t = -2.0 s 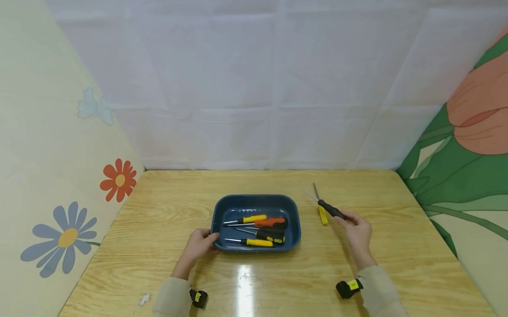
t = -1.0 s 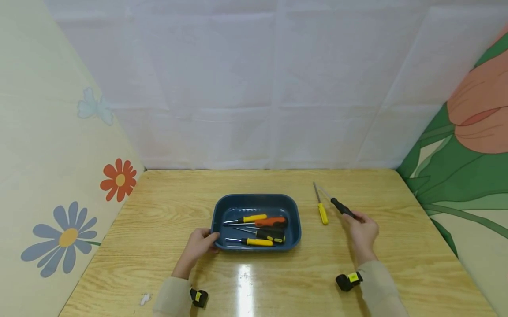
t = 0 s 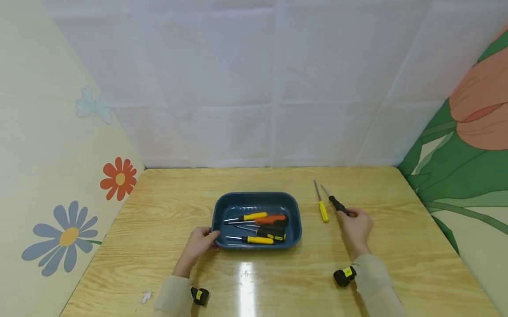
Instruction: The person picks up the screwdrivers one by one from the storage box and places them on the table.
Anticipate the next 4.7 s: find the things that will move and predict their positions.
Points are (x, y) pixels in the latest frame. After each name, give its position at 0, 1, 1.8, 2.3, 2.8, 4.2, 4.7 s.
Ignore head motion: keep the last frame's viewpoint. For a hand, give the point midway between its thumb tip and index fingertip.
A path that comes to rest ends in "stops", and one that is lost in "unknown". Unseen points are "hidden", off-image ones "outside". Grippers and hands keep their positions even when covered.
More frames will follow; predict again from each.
right hand: (347, 211) (340, 216) (341, 214) (343, 212) (335, 207) (317, 210) (309, 210)

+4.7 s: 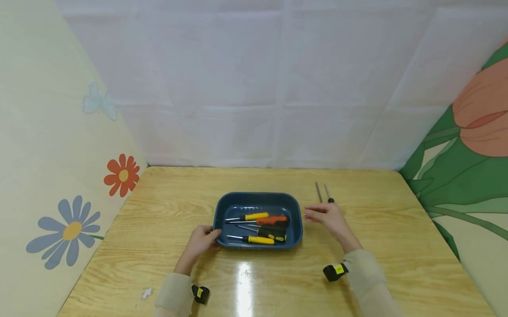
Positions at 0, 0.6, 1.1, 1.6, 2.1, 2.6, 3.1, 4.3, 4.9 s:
right hand: (310, 211) (297, 210) (290, 206) (282, 204) (278, 206) (277, 209) (278, 217) stops

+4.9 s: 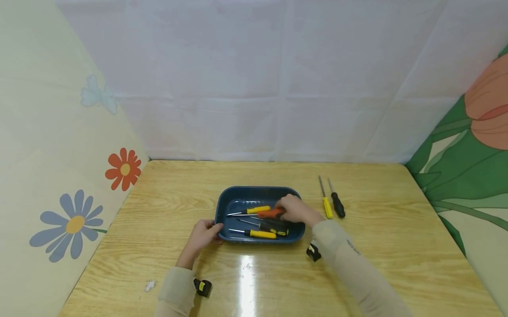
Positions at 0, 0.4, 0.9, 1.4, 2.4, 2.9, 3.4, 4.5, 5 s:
large orange-handled screwdriver: (264, 214) (263, 213) (262, 210) (261, 209) (266, 212) (268, 211) (270, 208) (277, 204) (284, 202)
right hand: (280, 216) (278, 214) (278, 209) (278, 208) (283, 210) (287, 210) (289, 207) (299, 204) (306, 203)

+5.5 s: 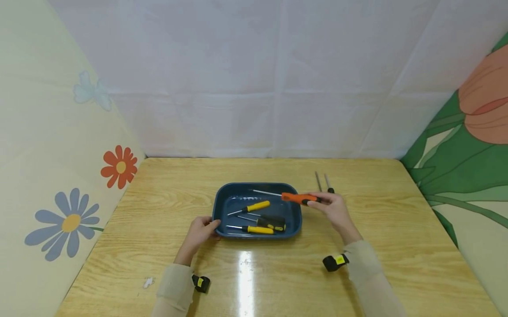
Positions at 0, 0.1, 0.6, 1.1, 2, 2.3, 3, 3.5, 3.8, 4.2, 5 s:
large orange-handled screwdriver: (289, 196) (291, 196) (299, 197) (306, 199) (324, 199) (330, 197) (343, 197) (348, 198) (351, 197) stops
right hand: (311, 199) (313, 199) (322, 201) (330, 203) (347, 205) (352, 205) (365, 206) (370, 207) stops

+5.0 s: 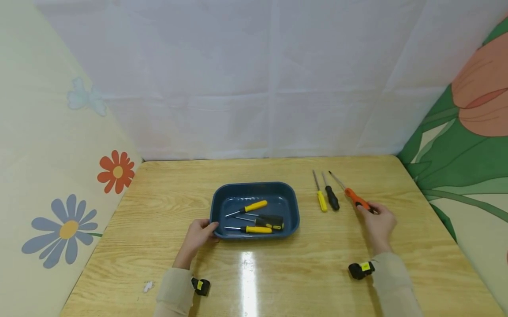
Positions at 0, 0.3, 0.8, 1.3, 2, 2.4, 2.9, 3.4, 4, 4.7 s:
right hand: (369, 204) (364, 207) (357, 209) (356, 208) (359, 203) (352, 200) (349, 199) (336, 199) (325, 198) (310, 198)

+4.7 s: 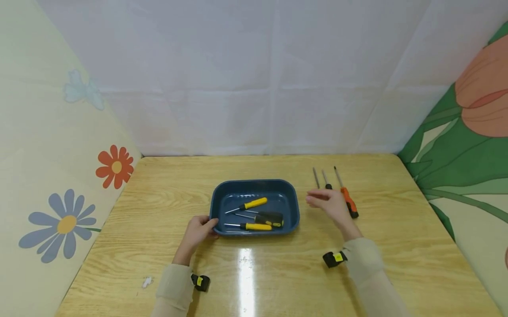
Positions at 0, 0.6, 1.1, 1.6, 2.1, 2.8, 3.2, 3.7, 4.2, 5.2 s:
right hand: (310, 196) (298, 194) (289, 195) (281, 194) (274, 195) (268, 196) (264, 196) (262, 197) (264, 200) (263, 202)

